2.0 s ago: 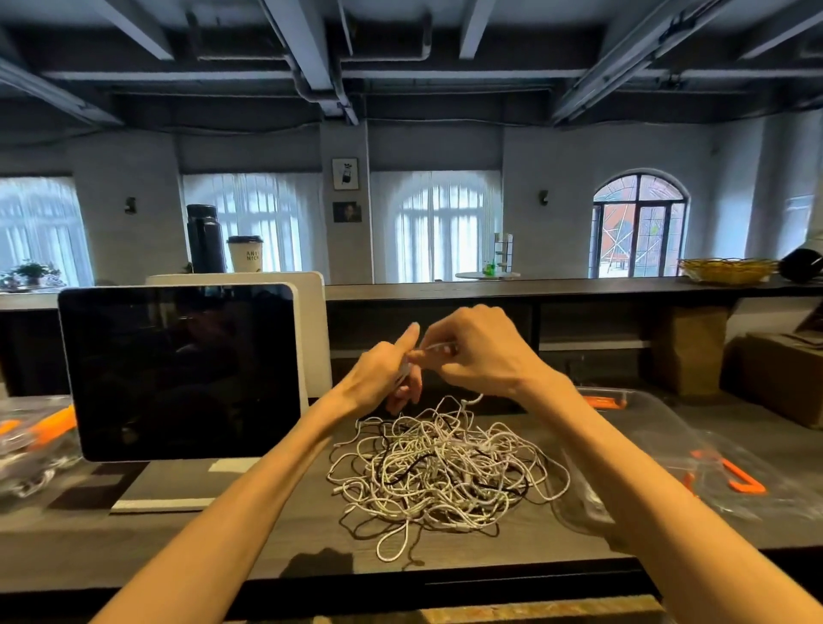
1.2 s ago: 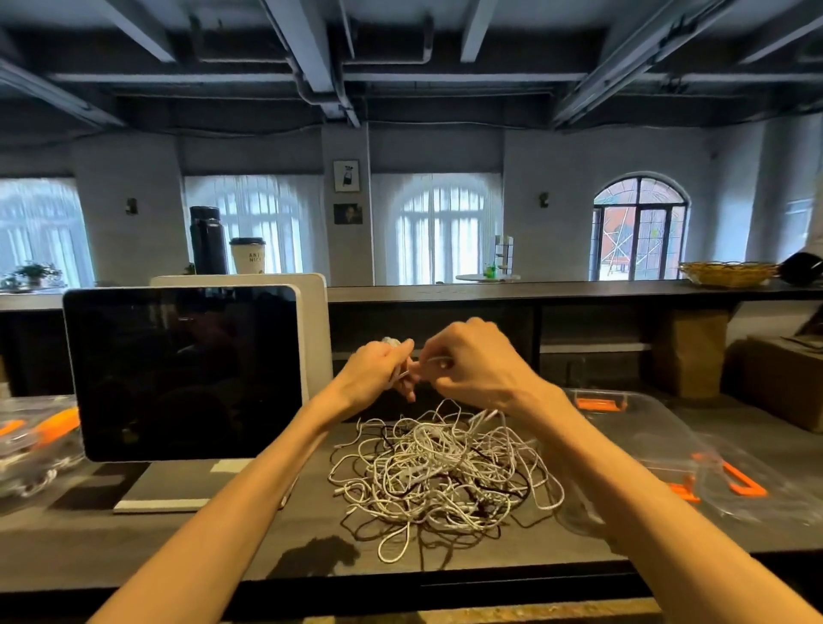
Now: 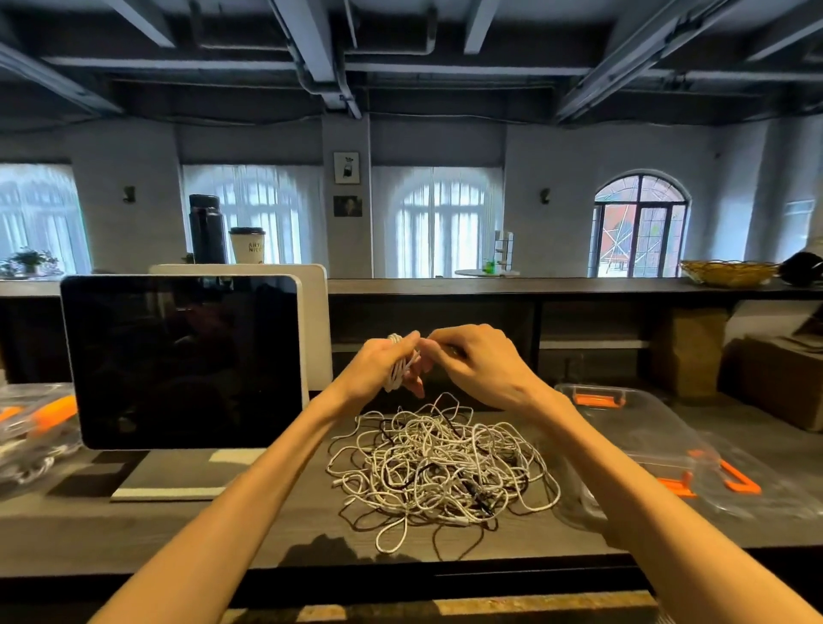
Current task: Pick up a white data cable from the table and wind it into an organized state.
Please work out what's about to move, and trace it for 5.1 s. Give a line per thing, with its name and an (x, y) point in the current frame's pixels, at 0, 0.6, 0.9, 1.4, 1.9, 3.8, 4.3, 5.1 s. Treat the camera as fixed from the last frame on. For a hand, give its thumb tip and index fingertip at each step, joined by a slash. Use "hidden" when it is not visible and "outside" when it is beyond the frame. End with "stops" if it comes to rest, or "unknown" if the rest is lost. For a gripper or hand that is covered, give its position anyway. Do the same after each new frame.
white data cable: (400, 363) (404, 387) (406, 401) (405, 427) (408, 427) (420, 419) (437, 408) (427, 416)
left hand: (416, 333)/(430, 370) (415, 359)/(405, 378) (418, 376)/(409, 395) (406, 395)/(399, 415) (414, 389)/(415, 411) (417, 410)/(419, 424) (390, 383)/(399, 412) (420, 398)/(417, 420)
right hand: (418, 338)/(422, 363) (435, 382)/(432, 366) (419, 362)/(416, 382) (422, 403)/(404, 410) (408, 390)/(405, 418) (411, 429)/(401, 414) (423, 409)/(423, 405) (413, 422)/(409, 414)

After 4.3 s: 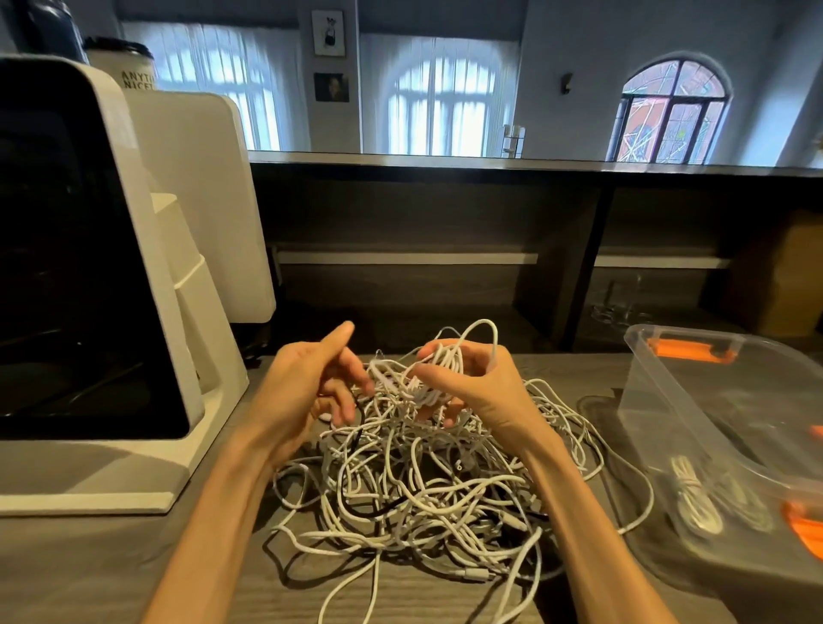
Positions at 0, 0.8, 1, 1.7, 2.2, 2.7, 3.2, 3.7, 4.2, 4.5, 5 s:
white data cable: (440, 369) (422, 384) (425, 379) (404, 308) (331, 387) hidden hidden hidden (515, 600) (304, 301) (434, 480)
left hand: (355, 324)/(372, 377) (409, 354)/(404, 390) (414, 367)/(415, 381) (422, 411)/(449, 358) unknown
right hand: (416, 371)/(415, 361) (396, 396)/(391, 378) (401, 393)/(391, 357) (350, 328)/(359, 322) (379, 69)/(302, 95) unknown

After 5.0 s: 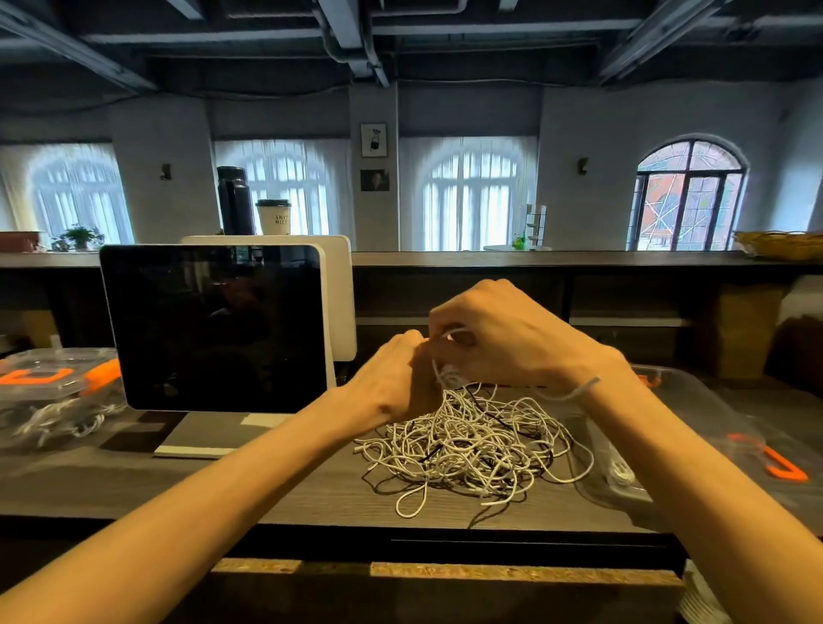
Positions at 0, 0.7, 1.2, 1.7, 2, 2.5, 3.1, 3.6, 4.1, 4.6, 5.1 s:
white data cable: (449, 376) (425, 294) (434, 323) (447, 354) (432, 336) (424, 333) (401, 326) (418, 346) (426, 348) (432, 372) (400, 337)
left hand: (429, 378)/(434, 380) (452, 291)/(469, 309) (446, 285)/(421, 356) (461, 303)/(445, 392) (466, 318)/(449, 373) (425, 294)/(467, 321) (401, 296)/(453, 306) (434, 304)/(458, 354) (450, 329)/(477, 349) (460, 341)/(463, 394) (411, 299)/(458, 320)
right hand: (427, 346)/(436, 347) (446, 321)/(441, 344) (427, 355)/(424, 362) (446, 325)/(443, 343) (461, 342)/(449, 334) (464, 338)/(449, 334) (450, 321)/(452, 337) (426, 334)/(435, 342) (444, 355)/(449, 335) (438, 322)/(427, 336) (433, 348)/(454, 330)

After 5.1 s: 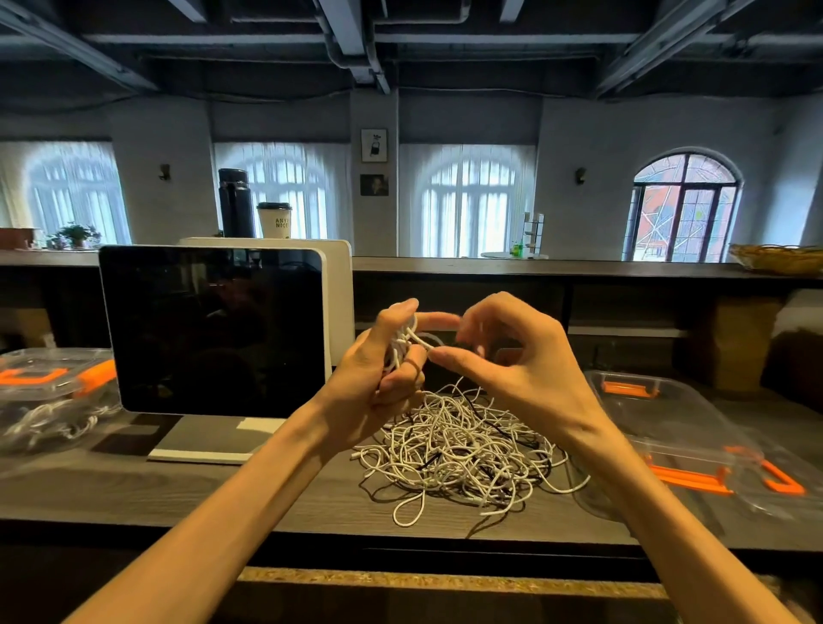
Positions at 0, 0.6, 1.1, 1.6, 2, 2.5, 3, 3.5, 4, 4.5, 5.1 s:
white data cable: (404, 345) (399, 343) (404, 345) (424, 379) (410, 378) (394, 358) (390, 350) (397, 361) (398, 359) (413, 372) (420, 363)
left hand: (416, 307)/(462, 329) (397, 299)/(469, 324) (416, 305)/(470, 325) (434, 329)/(460, 397) (429, 331)/(453, 410) (403, 322)/(426, 373) (389, 306)/(446, 359) (404, 313)/(458, 356) (400, 314)/(452, 319) (418, 333)/(452, 319) (428, 347)/(423, 395)
right hand: (437, 357)/(458, 339) (433, 349)/(429, 357) (423, 347)/(429, 344) (457, 310)/(432, 319) (430, 349)/(404, 354) (410, 407)/(415, 324) (412, 361)/(428, 333) (415, 357)/(438, 330) (424, 350)/(438, 330) (424, 359)/(421, 356) (422, 336)/(423, 337)

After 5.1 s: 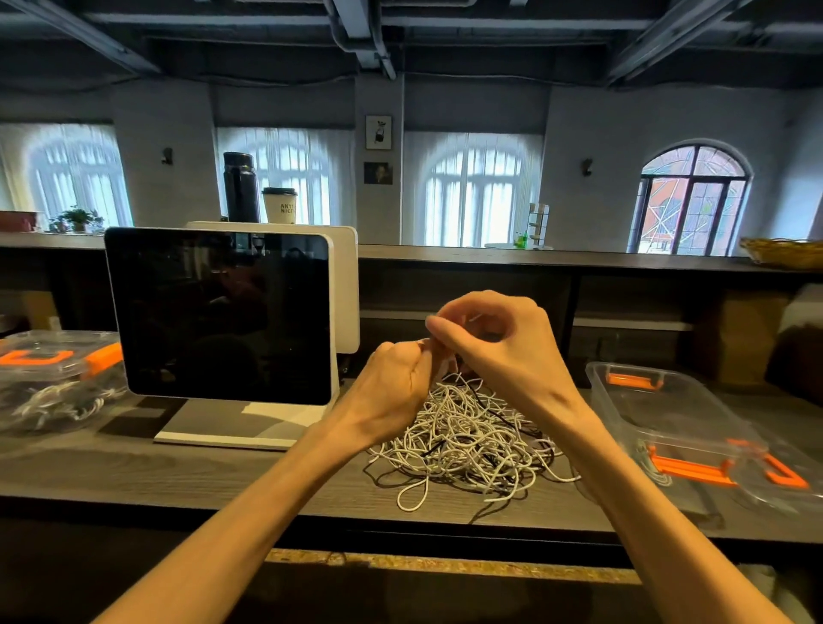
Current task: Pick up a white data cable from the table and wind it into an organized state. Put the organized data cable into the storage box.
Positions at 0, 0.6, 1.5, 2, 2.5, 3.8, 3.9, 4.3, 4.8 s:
white data cable: (430, 350) (398, 336) (414, 361) (432, 362) (391, 348) (648, 365) (638, 396) (646, 470) (639, 478)
left hand: (438, 334)/(432, 382) (397, 304)/(452, 307) (419, 316)/(462, 308) (456, 352)/(443, 392) (402, 309)/(416, 357) (620, 360)/(627, 366) (611, 368)/(621, 371) (583, 381)/(597, 382) (506, 395)/(516, 394)
right hand: (433, 322)/(434, 323) (429, 354)/(429, 360) (443, 357)/(452, 323) (430, 320)/(431, 327) (490, 297)/(462, 311) (626, 375)/(644, 384) (635, 416)/(648, 415) (656, 445)/(663, 447) (541, 451)/(525, 426)

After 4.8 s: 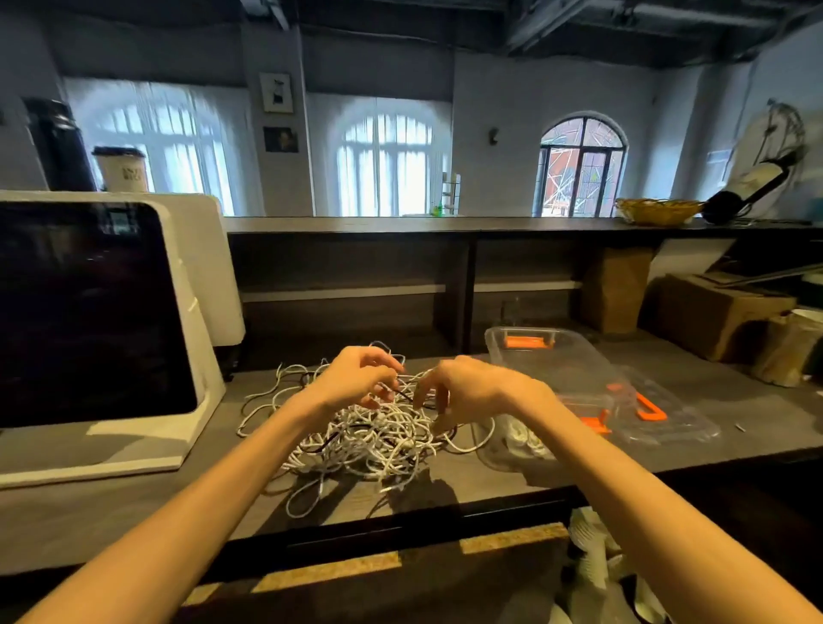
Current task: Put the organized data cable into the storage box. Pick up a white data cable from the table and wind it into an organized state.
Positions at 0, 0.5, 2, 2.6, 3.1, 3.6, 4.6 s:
white data cable: (418, 392) (349, 314) (349, 321) (313, 302) (347, 307) (340, 284) (337, 514)
left hand: (392, 377)/(403, 374) (364, 394)/(370, 391) (288, 307)/(269, 331) (289, 293)/(293, 318) (293, 351)/(263, 368) (283, 275)/(298, 297) (306, 340)/(307, 355)
right hand: (429, 432)/(414, 407) (364, 310)/(370, 331) (398, 295)/(415, 304) (357, 329)/(364, 326) (414, 263)/(404, 298) (297, 372)/(326, 366) (281, 361)/(289, 322)

